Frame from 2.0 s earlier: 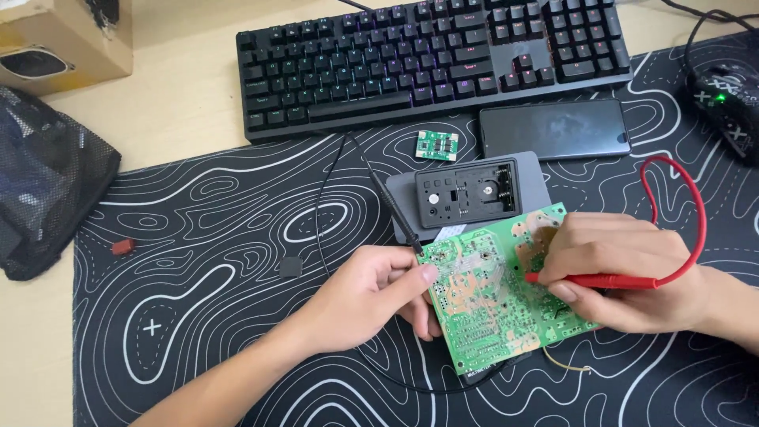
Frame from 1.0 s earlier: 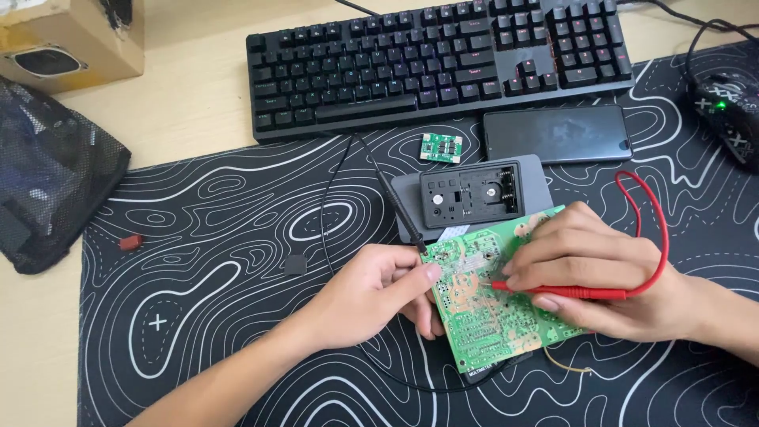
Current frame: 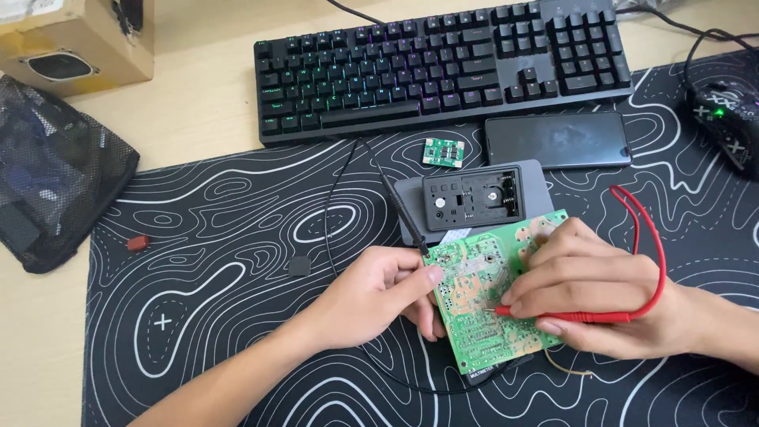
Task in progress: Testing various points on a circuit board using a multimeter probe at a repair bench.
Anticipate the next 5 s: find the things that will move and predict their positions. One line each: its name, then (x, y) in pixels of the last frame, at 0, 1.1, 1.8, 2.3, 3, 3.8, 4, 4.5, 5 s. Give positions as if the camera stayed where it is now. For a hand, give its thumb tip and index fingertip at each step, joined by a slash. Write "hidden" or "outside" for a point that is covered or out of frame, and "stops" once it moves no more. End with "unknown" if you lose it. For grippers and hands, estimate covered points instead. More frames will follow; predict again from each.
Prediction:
red multimeter probe: (567, 316) (567, 330) (562, 316) (555, 310) (551, 317) (559, 312) (564, 312) (563, 315) (564, 304)
right hand: (539, 325)/(510, 312) (542, 342)/(512, 330) (536, 328)/(506, 313) (531, 318)/(503, 306) (528, 328)/(497, 312) (533, 319)/(507, 308) (537, 319)/(511, 310) (533, 318)/(512, 308) (538, 310)/(514, 296)

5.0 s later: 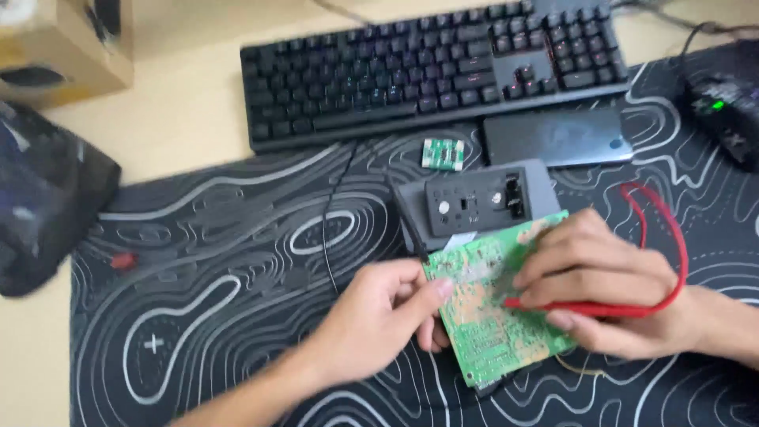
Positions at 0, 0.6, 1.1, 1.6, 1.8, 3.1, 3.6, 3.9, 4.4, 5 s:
red multimeter probe: (575, 307) (576, 277) (567, 272) (595, 250) (589, 214) (559, 191) (529, 130) (501, 145) (508, 143) (502, 141)
large green circuit board: (518, 298) (499, 292) (506, 291) (502, 291) stops
grey panel with black battery compartment: (476, 200) (476, 200) (476, 200) (476, 200) (476, 200) (476, 200) (476, 200) (476, 200) (439, 197) (454, 183)
black smartphone: (556, 136) (556, 136) (556, 136) (556, 136) (556, 136) (556, 136) (556, 136) (556, 136) (590, 123) (587, 126)
left hand: (449, 284)/(431, 318) (427, 275)/(406, 312) (430, 276)/(403, 312) (431, 277)/(420, 319) (431, 277)/(411, 319) (430, 274)/(413, 315) (430, 275)/(410, 319) (430, 276)/(407, 316) (431, 275)/(412, 316) (432, 278)/(394, 313)
right hand: (549, 315)/(522, 300) (547, 284)/(524, 269) (546, 285)/(523, 264) (570, 257)/(548, 250) (566, 217)/(548, 203) (540, 198)/(523, 187) (527, 141)/(485, 120) (494, 162)/(470, 132) (491, 200)/(472, 156) (477, 194)/(460, 151)

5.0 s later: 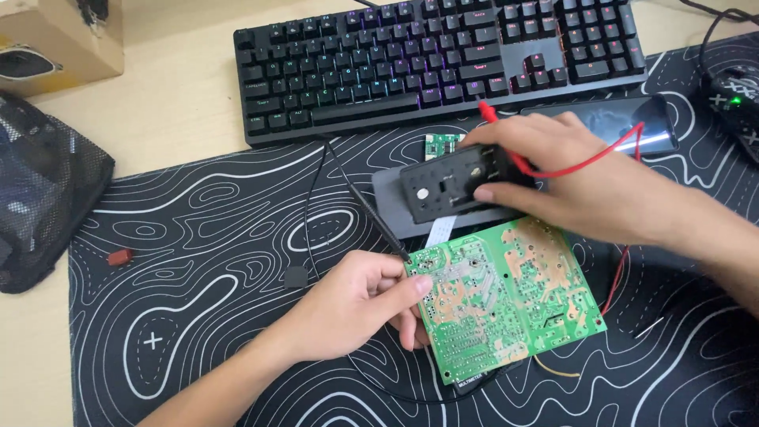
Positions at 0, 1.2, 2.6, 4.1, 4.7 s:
red multimeter probe: (508, 142) (514, 149) (566, 270) (568, 327) (577, 326)
left hand: (432, 284)/(393, 319) (430, 283)/(408, 323) stops
right hand: (480, 197)/(464, 152) (501, 207)/(469, 145) (536, 281)/(506, 270) (544, 334)/(512, 322) (553, 331)/(524, 328)

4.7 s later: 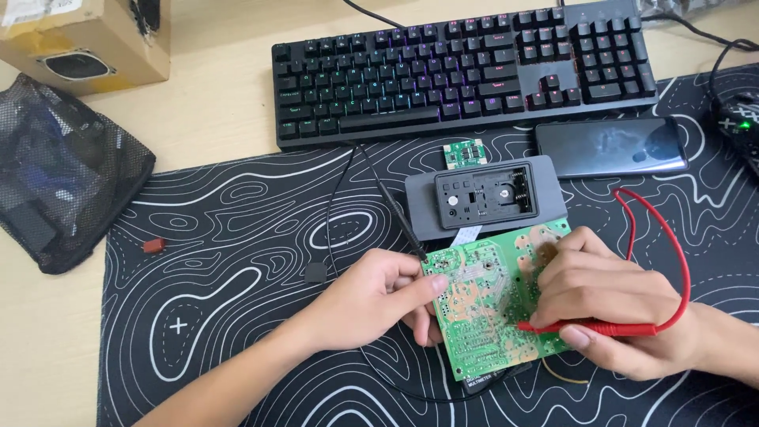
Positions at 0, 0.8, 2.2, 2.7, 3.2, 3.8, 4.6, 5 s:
red multimeter probe: (587, 327) (584, 312) (593, 322) (600, 295) (594, 293) (594, 309) (586, 336) (582, 351)
right hand: (564, 331)/(536, 330) (560, 312)/(533, 309) (568, 323)/(541, 325) (576, 294)/(548, 297) (569, 296)/(542, 294) (570, 309)/(543, 311) (559, 338)/(537, 341) (552, 356)/(532, 352)

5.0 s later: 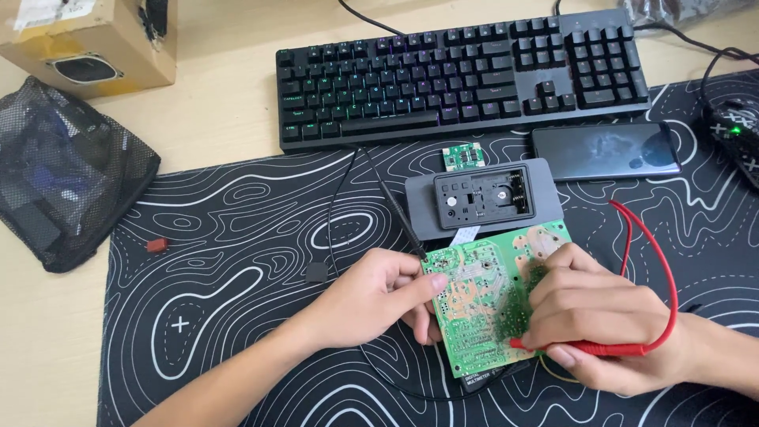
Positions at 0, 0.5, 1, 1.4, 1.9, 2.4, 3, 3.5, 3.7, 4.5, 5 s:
red multimeter probe: (578, 346) (569, 348) (562, 352) (561, 351) (566, 344) (559, 344) (566, 341) (574, 337) (576, 335) (589, 327) (601, 310)
right hand: (549, 351)/(529, 349) (538, 357)/(514, 347) (534, 362)/(509, 353) (531, 362)/(507, 347) (538, 351)/(513, 342) (531, 353)/(505, 340) (537, 345)/(513, 336) (546, 342)/(521, 334) (547, 338)/(524, 333) (560, 326)/(538, 328) (574, 304)/(557, 315)

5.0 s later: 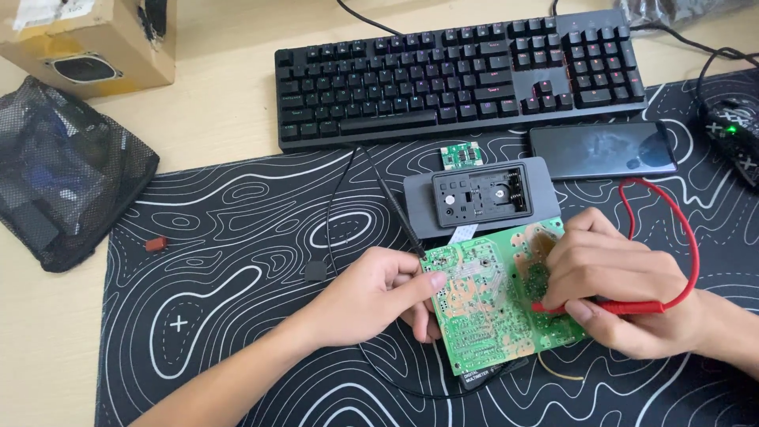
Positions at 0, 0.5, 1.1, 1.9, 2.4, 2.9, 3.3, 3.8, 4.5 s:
red multimeter probe: (598, 307) (604, 303) (580, 318) (574, 327) (570, 327) (559, 329) (572, 321) (588, 321) (572, 335)
right hand: (570, 301)/(554, 312) (577, 297)/(560, 309) (552, 318)/(528, 318) (546, 329)/(520, 328) (540, 331)/(518, 325) (532, 334)/(510, 324) (544, 321)/(520, 316) (561, 316)/(540, 319) (545, 338)/(521, 334)

